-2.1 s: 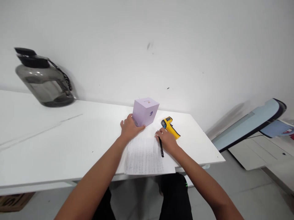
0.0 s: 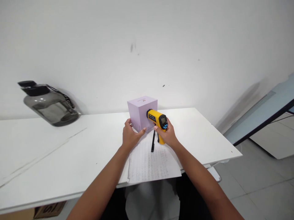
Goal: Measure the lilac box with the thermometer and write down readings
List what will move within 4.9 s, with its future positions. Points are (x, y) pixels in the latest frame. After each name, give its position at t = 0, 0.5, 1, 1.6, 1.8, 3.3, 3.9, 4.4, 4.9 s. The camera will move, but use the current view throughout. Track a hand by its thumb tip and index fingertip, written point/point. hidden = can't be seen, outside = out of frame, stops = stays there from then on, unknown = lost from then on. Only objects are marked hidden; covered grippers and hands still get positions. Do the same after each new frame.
lilac box: (142, 113) (142, 112) (137, 110) (136, 110) (137, 109) (135, 109) (135, 110) (136, 108) (133, 108)
yellow infrared thermometer: (158, 122) (158, 122) (162, 119) (162, 119) (161, 119) (161, 119) (166, 123) (170, 127) (170, 127)
black pen: (153, 142) (153, 142) (153, 142) (153, 142) (153, 142) (153, 142) (153, 142) (153, 142) (145, 136)
left hand: (145, 128)/(132, 119) (145, 128)/(131, 119) (141, 125)/(127, 117) (141, 125)/(126, 117) (141, 125)/(127, 117) (139, 124)/(125, 116) (139, 124)/(125, 116) (140, 125)/(124, 114) (139, 124)/(122, 115)
right hand: (154, 126)/(157, 118) (154, 126)/(158, 116) (156, 125)/(165, 112) (156, 125)/(165, 112) (155, 125)/(165, 112) (155, 125)/(164, 111) (160, 128)/(164, 118) (159, 130)/(154, 124) (154, 132)/(153, 133)

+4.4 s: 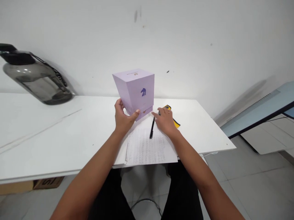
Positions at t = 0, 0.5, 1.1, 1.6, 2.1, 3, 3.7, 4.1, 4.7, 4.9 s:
black pen: (152, 128) (144, 123) (181, 136) (180, 140) (177, 139) (178, 139) (179, 138) (178, 138) (179, 137) (174, 133)
right hand: (157, 118)/(153, 113) (153, 120)/(151, 121) (170, 125)/(173, 133) (163, 138)/(169, 148) (162, 140)/(171, 149) (163, 139)/(170, 147) (163, 138)/(170, 147) (163, 139)/(172, 147) (164, 137)/(170, 146) (158, 129)/(161, 134)

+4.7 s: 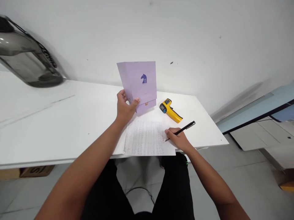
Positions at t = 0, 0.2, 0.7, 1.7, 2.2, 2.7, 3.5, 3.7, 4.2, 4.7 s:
lilac box: (139, 86) (140, 86) (136, 84) (150, 89) (134, 78) (130, 76) (136, 88) (136, 88) (140, 89) (144, 90)
yellow infrared thermometer: (170, 111) (170, 111) (170, 111) (170, 111) (171, 109) (169, 106) (164, 100) (161, 101) stops
black pen: (180, 131) (175, 127) (154, 127) stops
right hand: (164, 130)/(169, 140) (158, 122)/(161, 127) (158, 110)/(155, 106) (156, 116)/(152, 103) (164, 108)/(169, 101) (164, 110)/(169, 108) (154, 110)/(156, 108) (151, 112)/(152, 112) stops

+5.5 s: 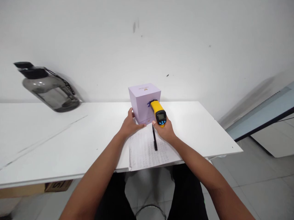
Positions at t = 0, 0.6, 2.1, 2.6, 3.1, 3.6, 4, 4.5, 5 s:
yellow infrared thermometer: (158, 113) (165, 109) (167, 117) stops
black pen: (154, 138) (154, 138) (173, 154) (181, 139) (176, 137) stops
printed paper sheets: (153, 149) (153, 149) (150, 154) (149, 142) stops
left hand: (146, 125)/(133, 107) (144, 122)/(129, 107) (144, 117)/(127, 106) (145, 118)/(127, 106) (145, 120)/(128, 107) stops
right hand: (152, 121)/(156, 119) (159, 114)/(166, 108) (165, 154)/(163, 142) (167, 131)/(166, 137) (162, 137)/(166, 145) (162, 138)/(167, 145) (163, 137)/(168, 145) stops

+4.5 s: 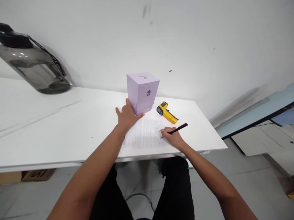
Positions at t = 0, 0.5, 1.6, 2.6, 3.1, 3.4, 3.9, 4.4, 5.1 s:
yellow infrared thermometer: (167, 112) (167, 112) (167, 112) (160, 99) (153, 105) (153, 105) (154, 104) (155, 105) (167, 102)
black pen: (175, 131) (174, 131) (162, 138) (155, 131) stops
left hand: (144, 114)/(127, 98) (144, 114)/(127, 98) (143, 110)/(129, 100) (141, 110)/(128, 101) (139, 110)/(128, 102) (140, 110)/(129, 102) stops
right hand: (160, 131)/(165, 138) (161, 130)/(165, 138) (162, 128)/(158, 124) (154, 106)/(157, 101) (147, 113)/(148, 111) (147, 112)/(148, 110) (148, 110)/(149, 110) (148, 110)/(149, 110) (158, 105)/(162, 107)

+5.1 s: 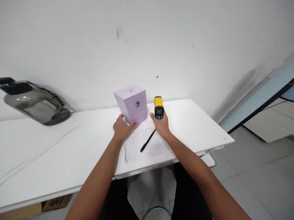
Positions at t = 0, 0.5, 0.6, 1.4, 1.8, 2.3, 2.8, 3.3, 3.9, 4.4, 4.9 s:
yellow infrared thermometer: (158, 108) (159, 108) (159, 110) (157, 114) (160, 117) stops
black pen: (148, 140) (148, 140) (148, 140) (148, 140) (143, 142) (168, 160) (161, 143) stops
right hand: (151, 113)/(155, 113) (155, 114)/(162, 108) (156, 115)/(161, 110) (157, 119)/(160, 114) (155, 133)/(152, 134) (165, 139)/(166, 145) (160, 136)/(165, 144) (160, 139)/(165, 146) (159, 139)/(166, 146) (160, 137)/(165, 144) (161, 137)/(165, 144)

